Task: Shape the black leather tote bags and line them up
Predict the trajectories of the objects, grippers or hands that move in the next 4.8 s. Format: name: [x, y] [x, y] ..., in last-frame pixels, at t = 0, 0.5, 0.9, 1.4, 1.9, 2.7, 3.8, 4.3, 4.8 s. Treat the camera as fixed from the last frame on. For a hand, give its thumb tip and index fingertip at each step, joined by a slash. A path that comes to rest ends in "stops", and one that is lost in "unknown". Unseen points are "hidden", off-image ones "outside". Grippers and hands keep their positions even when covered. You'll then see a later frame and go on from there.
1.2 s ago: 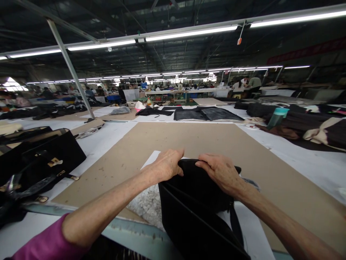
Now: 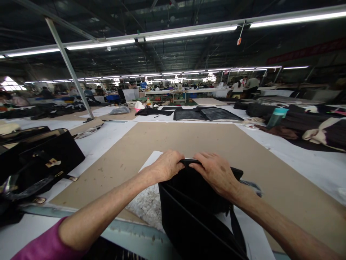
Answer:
black leather tote bag: [197, 208] [198, 209] [197, 209] [199, 211] [196, 210] [189, 205] [186, 197] stops
left hand: [182, 166]/[182, 169] [180, 166]/[182, 168] [187, 162]/[183, 168] [186, 161]/[184, 169] [167, 146]/[170, 152] [123, 205]/[129, 191] [162, 179]/[165, 171] [165, 170]/[167, 168] [165, 168]/[166, 171]
right hand: [192, 164]/[196, 165] [188, 163]/[189, 167] [204, 163]/[207, 169] [222, 166]/[216, 166] [179, 169]/[173, 163] unknown

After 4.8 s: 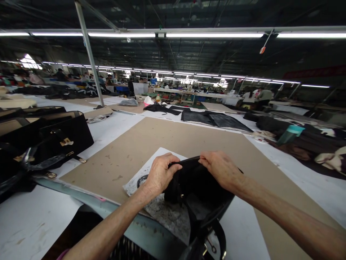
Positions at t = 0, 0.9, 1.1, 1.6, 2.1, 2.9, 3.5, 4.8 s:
black leather tote bag: [201, 199] [202, 199] [201, 199] [204, 197] [210, 205] [216, 209] [214, 209] [206, 211]
left hand: [181, 166]/[181, 169] [182, 166]/[183, 170] [184, 166]/[183, 169] [196, 163]/[194, 164] [195, 170]/[191, 174] [201, 175]/[213, 173] [213, 172]/[209, 171] [203, 165]/[198, 168]
right hand: [201, 160]/[205, 167] [203, 159]/[203, 165] [203, 159]/[204, 165] [221, 167]/[221, 147] [240, 177]/[235, 177] [240, 181]/[241, 187] [240, 182]/[240, 186] [213, 166]/[214, 170]

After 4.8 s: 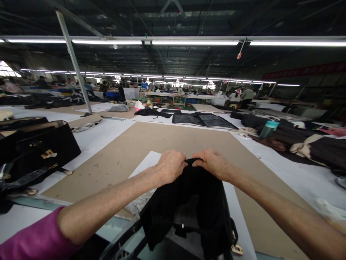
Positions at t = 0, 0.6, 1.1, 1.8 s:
black leather tote bag: [189, 206] [192, 205] [193, 203] [202, 207]
left hand: [186, 164]/[182, 167] [187, 160]/[185, 165] [195, 163]/[193, 162] [202, 160]/[198, 162]
right hand: [195, 164]/[197, 167] [192, 159]/[196, 167] [209, 162]/[207, 159] [214, 159]/[220, 173]

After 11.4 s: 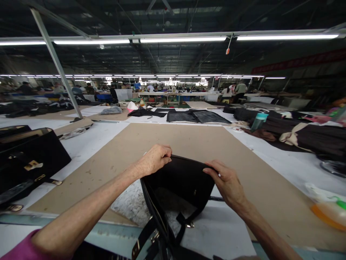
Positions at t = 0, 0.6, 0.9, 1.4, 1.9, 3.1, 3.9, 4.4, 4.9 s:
black leather tote bag: [178, 196] [175, 195] [176, 197] [173, 192] [172, 191] [197, 207] [200, 212] [203, 212] [200, 214]
left hand: [170, 160]/[167, 163] [169, 159]/[167, 163] [169, 160]/[167, 162] [159, 167]/[163, 153] [159, 161]/[161, 163] [182, 153]/[182, 151] [169, 164]/[174, 161] [172, 162]/[173, 166] [171, 161]/[173, 165]
right hand: [206, 168]/[203, 166] [194, 162]/[195, 165] [181, 159]/[181, 162] [181, 155]/[183, 159] [179, 154]/[179, 156] [189, 159]/[189, 160] [191, 165]/[196, 167] [192, 167]/[197, 171] [183, 161]/[187, 166]

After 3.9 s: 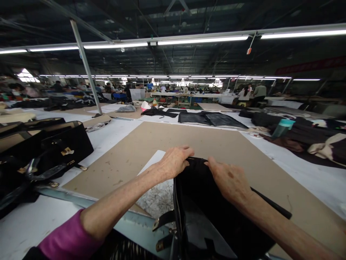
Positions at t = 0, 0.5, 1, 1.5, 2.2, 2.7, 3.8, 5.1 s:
black leather tote bag: [216, 211] [219, 212] [216, 212] [217, 211] [215, 207] [214, 207] [210, 206] [207, 209]
left hand: [186, 162]/[190, 159] [189, 160]/[189, 164] [188, 159]/[190, 163] [178, 181]/[171, 163] [158, 181]/[164, 177] [164, 178]/[169, 180] [167, 175]/[174, 174] [164, 166]/[160, 179]
right hand: [208, 165]/[212, 169] [208, 167]/[213, 172] [199, 161]/[203, 166] [192, 163]/[195, 168] [216, 164]/[221, 169] [212, 170]/[204, 160] [190, 164]/[196, 172] [185, 167]/[193, 174]

